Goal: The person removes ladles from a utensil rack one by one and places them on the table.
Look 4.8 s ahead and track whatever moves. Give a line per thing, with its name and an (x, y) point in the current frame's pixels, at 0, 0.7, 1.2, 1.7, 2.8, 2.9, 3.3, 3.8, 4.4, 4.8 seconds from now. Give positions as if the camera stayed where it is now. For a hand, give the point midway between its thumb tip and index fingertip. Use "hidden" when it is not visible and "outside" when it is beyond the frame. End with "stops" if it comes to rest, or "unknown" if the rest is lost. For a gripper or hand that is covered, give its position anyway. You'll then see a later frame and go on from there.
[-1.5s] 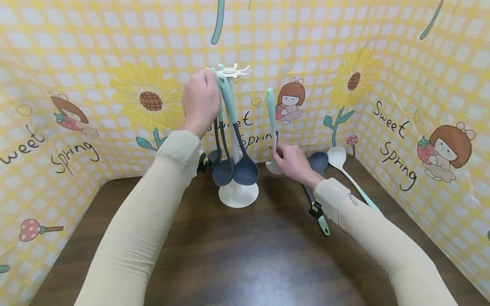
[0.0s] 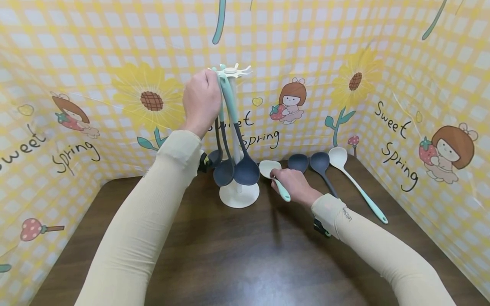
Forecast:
white ladle with mint handle: (276, 180) (277, 191) (278, 196) (279, 198) (285, 197) stops
right hand: (264, 179) (268, 187) (270, 190) (267, 191) (272, 191) (272, 191) (272, 190) (271, 189) (264, 175) (250, 140)

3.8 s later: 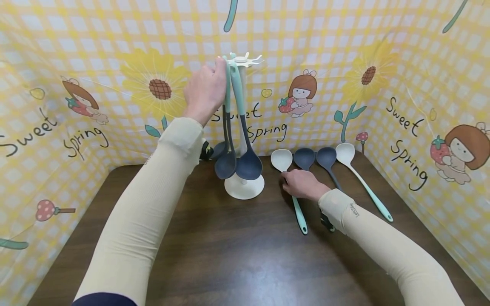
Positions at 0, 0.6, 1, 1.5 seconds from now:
right hand: (276, 183) (270, 169) (258, 133) (252, 75)

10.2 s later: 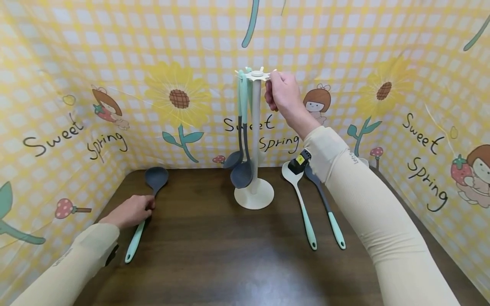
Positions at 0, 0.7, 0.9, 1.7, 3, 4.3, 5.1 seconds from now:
dark ladle with mint handle: (245, 131) (245, 131) (245, 131) (245, 132) (239, 134) (189, 158) (184, 181)
left hand: (146, 210) (157, 190) (174, 184) (237, 141) (234, 142) (188, 165) (182, 184)

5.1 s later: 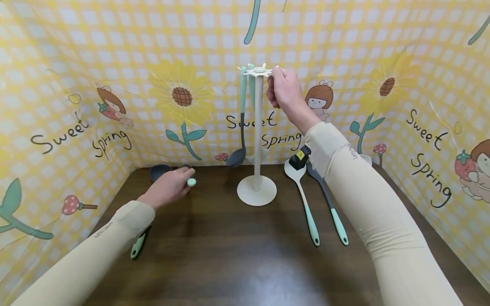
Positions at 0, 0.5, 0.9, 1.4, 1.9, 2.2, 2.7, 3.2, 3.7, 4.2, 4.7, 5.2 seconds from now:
dark ladle with mint handle: (188, 178) (189, 188) (190, 202) (188, 208) (186, 210) (178, 211) (176, 213) (177, 211) (175, 219) stops
left hand: (185, 181) (186, 187) (186, 197) (183, 202) (185, 205) (180, 206) (177, 207) (179, 205) (181, 191) (211, 170) (226, 148) (234, 136)

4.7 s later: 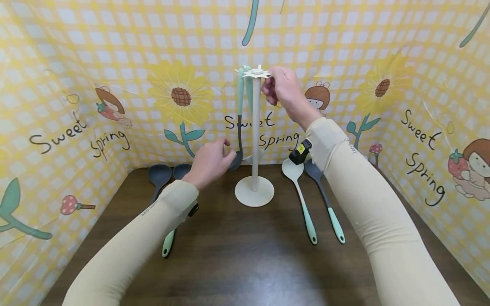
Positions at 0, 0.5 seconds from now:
left hand: (224, 148) (232, 136)

